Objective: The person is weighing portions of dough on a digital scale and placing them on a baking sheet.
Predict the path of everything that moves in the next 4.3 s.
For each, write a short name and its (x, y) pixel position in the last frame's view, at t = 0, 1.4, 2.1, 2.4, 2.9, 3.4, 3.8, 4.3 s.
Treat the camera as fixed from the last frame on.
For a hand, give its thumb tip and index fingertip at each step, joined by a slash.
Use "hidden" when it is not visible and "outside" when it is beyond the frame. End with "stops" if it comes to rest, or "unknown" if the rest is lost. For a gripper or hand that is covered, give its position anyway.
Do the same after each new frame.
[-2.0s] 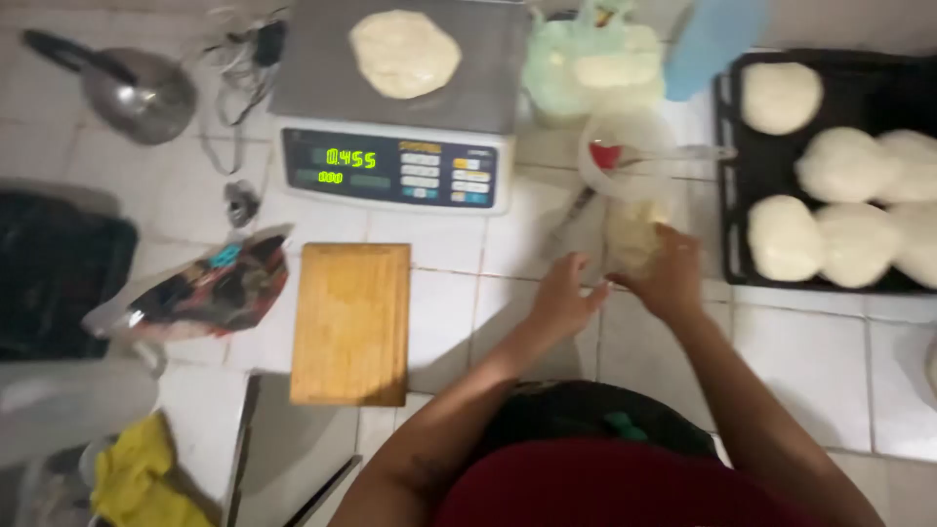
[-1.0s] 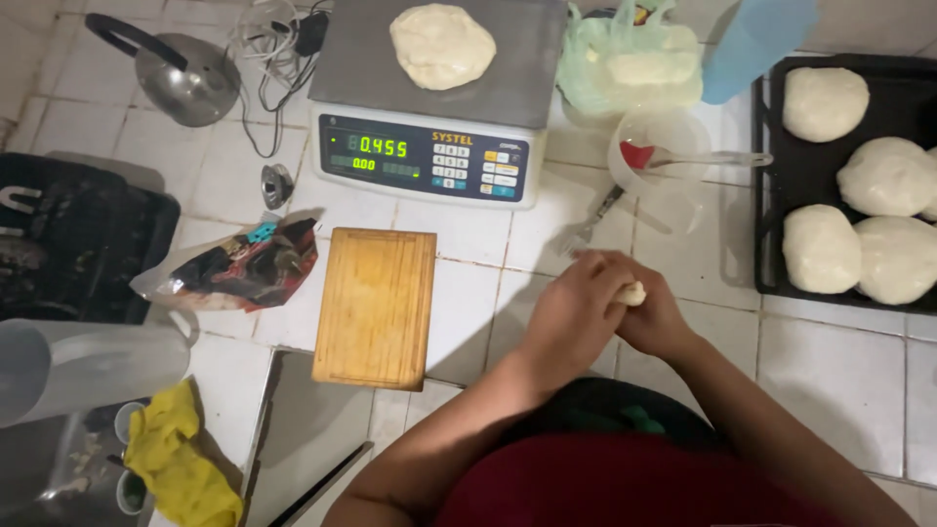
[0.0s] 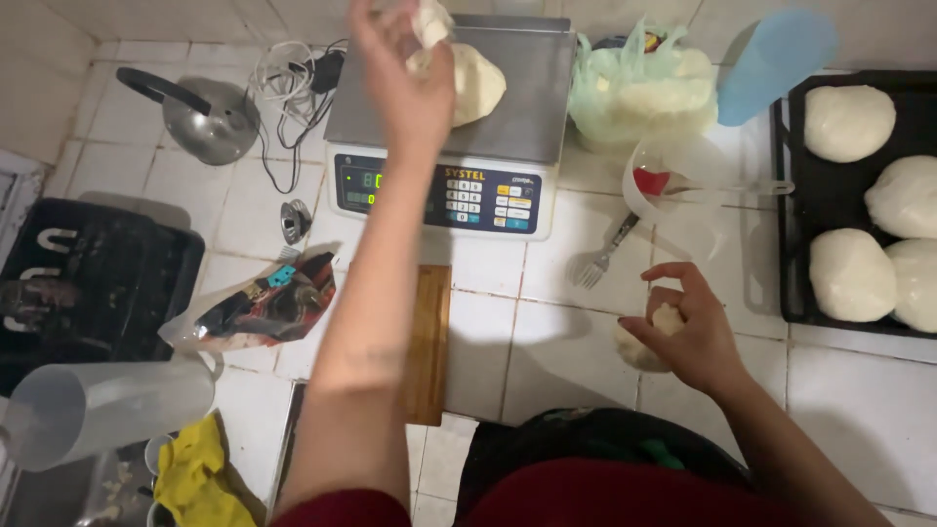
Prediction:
ragged dough lump: (646, 340) (640, 339) (634, 336) (605, 332) (674, 288) (698, 273) stops
small torn dough piece: (430, 22) (456, 61) hidden hidden hidden hidden hidden hidden
small torn dough piece: hidden hidden hidden (457, 79) (457, 79) (457, 76) (445, 33) (617, 308)
left hand: (437, 45)/outside (637, 347)/(652, 323) (476, 115)/(459, 59) (394, 48)/(389, 35) (406, 59)/(403, 54) (454, 79)/(445, 61) (424, 30)/(418, 24) (603, 311)/(603, 295)
right hand: (626, 324)/(648, 287) (595, 355)/(591, 334) (598, 354)/(612, 302) (607, 372)/(603, 308) (684, 318)/(687, 292) (695, 319)/(705, 277) (706, 297)/(722, 268) (624, 322)/(622, 301)

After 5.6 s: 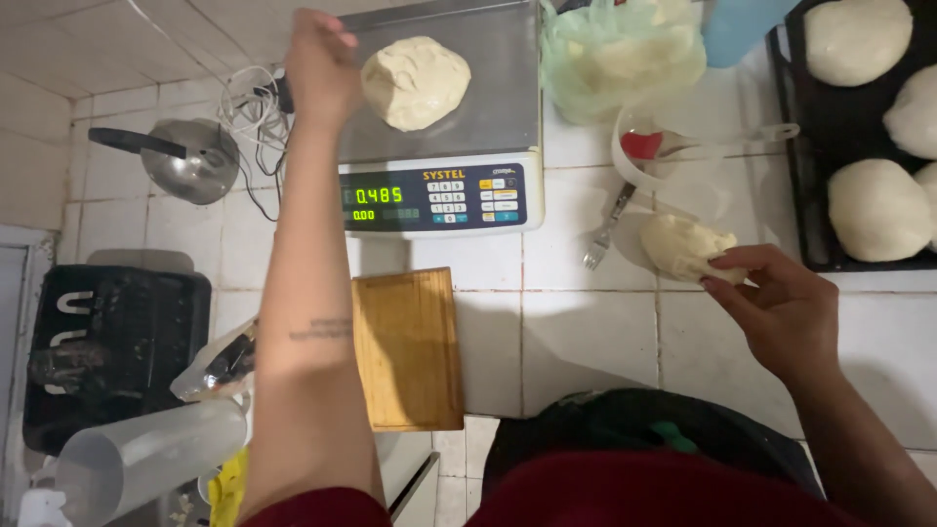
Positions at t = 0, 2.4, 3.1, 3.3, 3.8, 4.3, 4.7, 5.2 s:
large dough portion: (416, 83) (416, 83) (416, 83) (416, 83) (416, 83) (436, 68) (437, 67) (547, 333)
left hand: (352, 52)/(344, 34) (593, 196)/(585, 186) (365, 38)/(359, 29) outside/(373, 4) (395, 14)/(380, 18) (425, 56)/(413, 62) (433, 60)/(431, 16) (532, 274)/(536, 262)
right hand: (711, 283)/(715, 265) (763, 125)/(755, 114) (768, 302)/(781, 274) (780, 330)/(785, 302) (777, 327)/(780, 300) (787, 327)/(790, 310) (785, 333)/(780, 322) (695, 353)/(697, 346)

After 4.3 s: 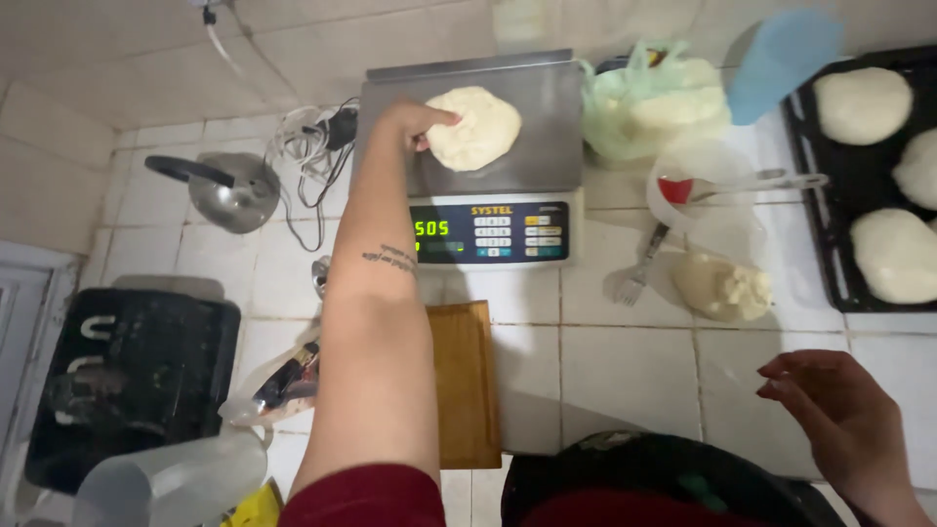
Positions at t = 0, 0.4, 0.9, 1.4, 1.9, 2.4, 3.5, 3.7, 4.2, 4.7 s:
large dough portion: (473, 129) (502, 132) (557, 373) (556, 400) (543, 349) (538, 342) (565, 439) (577, 437) (721, 376) outside
left hand: (458, 118)/(446, 121) (475, 123)/(479, 88) (541, 318)/(545, 307) (556, 429)/(553, 397) (529, 357)/(520, 351) (538, 351)/(531, 355) (540, 429)/(529, 404) (535, 418)/(541, 397) (650, 384)/(630, 330) (843, 320)/(824, 258)
right hand: (779, 381)/(782, 365) (777, 386)/(772, 376) (694, 403)/(695, 397) (598, 417)/(603, 388) (546, 375)/(552, 366) (550, 363)/(550, 363) (600, 415)/(596, 393) (598, 401)/(579, 396) (736, 379)/(682, 364) outside/(857, 278)

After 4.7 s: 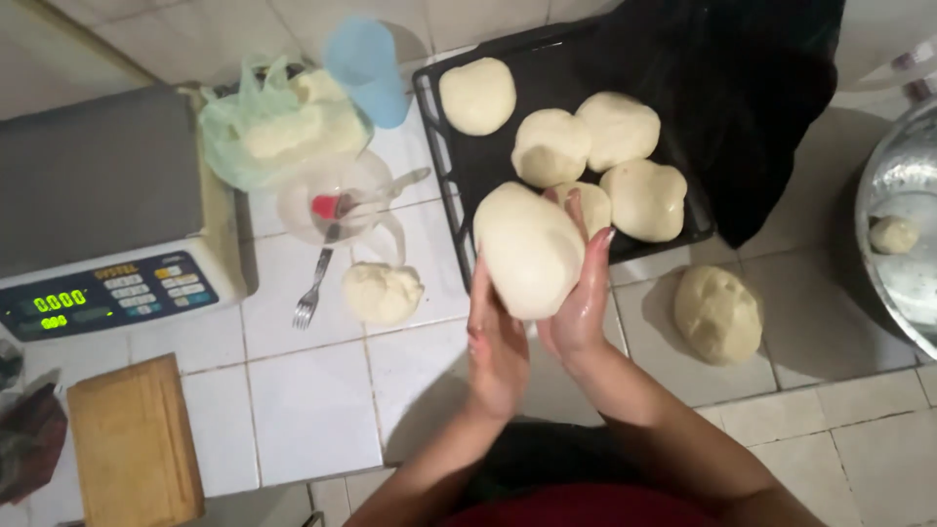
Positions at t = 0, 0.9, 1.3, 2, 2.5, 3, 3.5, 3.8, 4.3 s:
large dough portion: (529, 250) (485, 142) (492, 147) stops
large dough portion: (477, 97) (477, 97) (477, 87) (417, 133) outside (2, 141) (39, 126) stops
small round dough scrap: (893, 234) hidden hidden hidden hidden (870, 228) (683, 233) (585, 235) outside
left hand: (454, 316)/(470, 237) (531, 321)/(529, 296) (503, 337)/(504, 322) (424, 232)/(405, 182) (3, 163)/outside unknown
right hand: (577, 274)/(530, 239) (474, 169)/(503, 105) (470, 86)/(483, 84) (454, 157)/(485, 72) unknown

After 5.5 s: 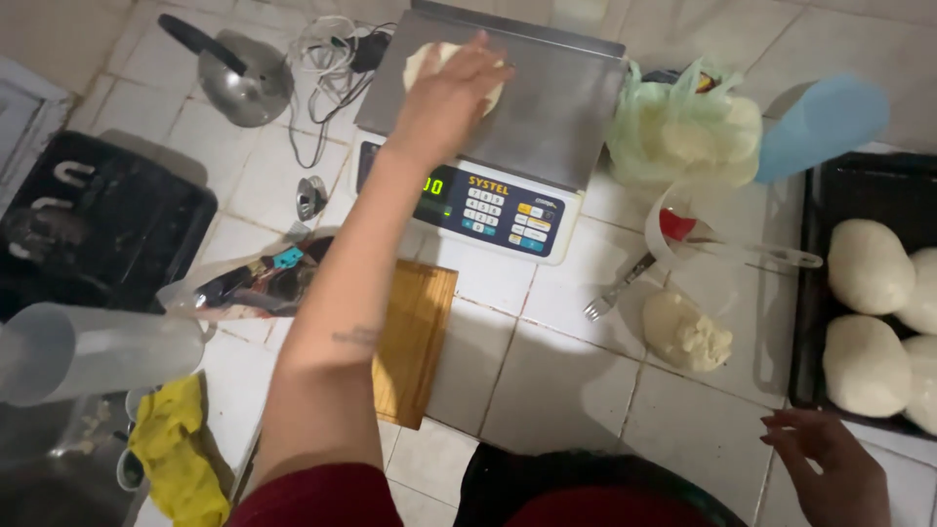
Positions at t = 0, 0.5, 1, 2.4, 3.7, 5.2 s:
large dough portion: (448, 78) (454, 77) (497, 134) (542, 385) (546, 389) (554, 406)
left hand: (467, 83)/(487, 55) (471, 124)/(448, 66) (486, 130)/(472, 80) (526, 451)/(546, 425) (512, 390)/(502, 380) (551, 424)/(541, 376)
right hand: (775, 436)/(780, 423) (764, 420)/(772, 403) (772, 419)/(771, 395) outside (592, 385)/(600, 390) (580, 411)/(578, 389)

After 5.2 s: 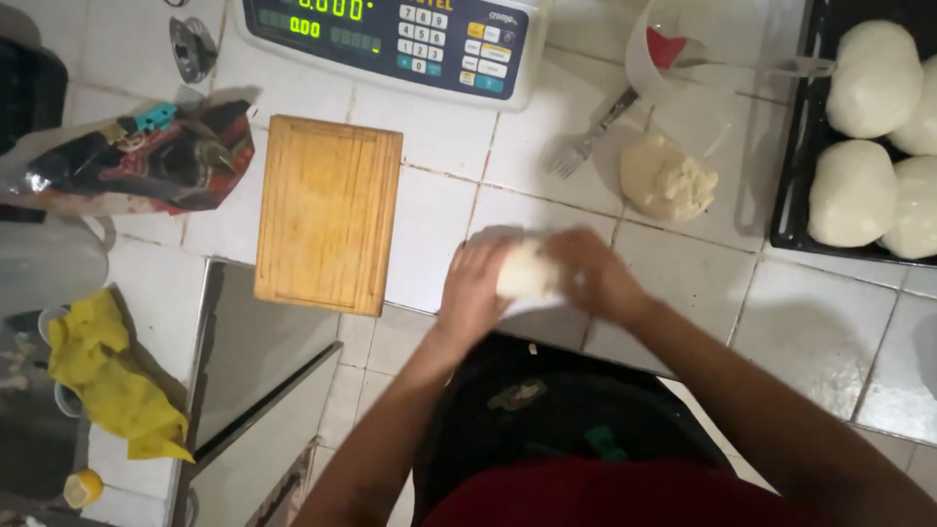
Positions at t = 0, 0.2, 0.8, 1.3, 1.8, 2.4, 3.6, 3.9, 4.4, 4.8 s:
large dough portion: (527, 271) (516, 209) (497, 235) (512, 234) (506, 223) (522, 283) (744, 260) (894, 202) outside outside
left hand: (523, 290)/(510, 241) (509, 218)/(492, 180) (499, 252)/(454, 220) (469, 249)/(472, 237) (490, 237)/(477, 215) (536, 335)/(551, 311) (672, 249)/(757, 191) (892, 85)/outside (832, 261)/(841, 249) (774, 229)/(773, 222)
right hand: (554, 273)/(553, 250) (539, 219)/(544, 195) (526, 254)/(535, 221) (502, 279)/(502, 272) (518, 265)/(518, 265) (560, 270)/(556, 244) outside outside outside outside

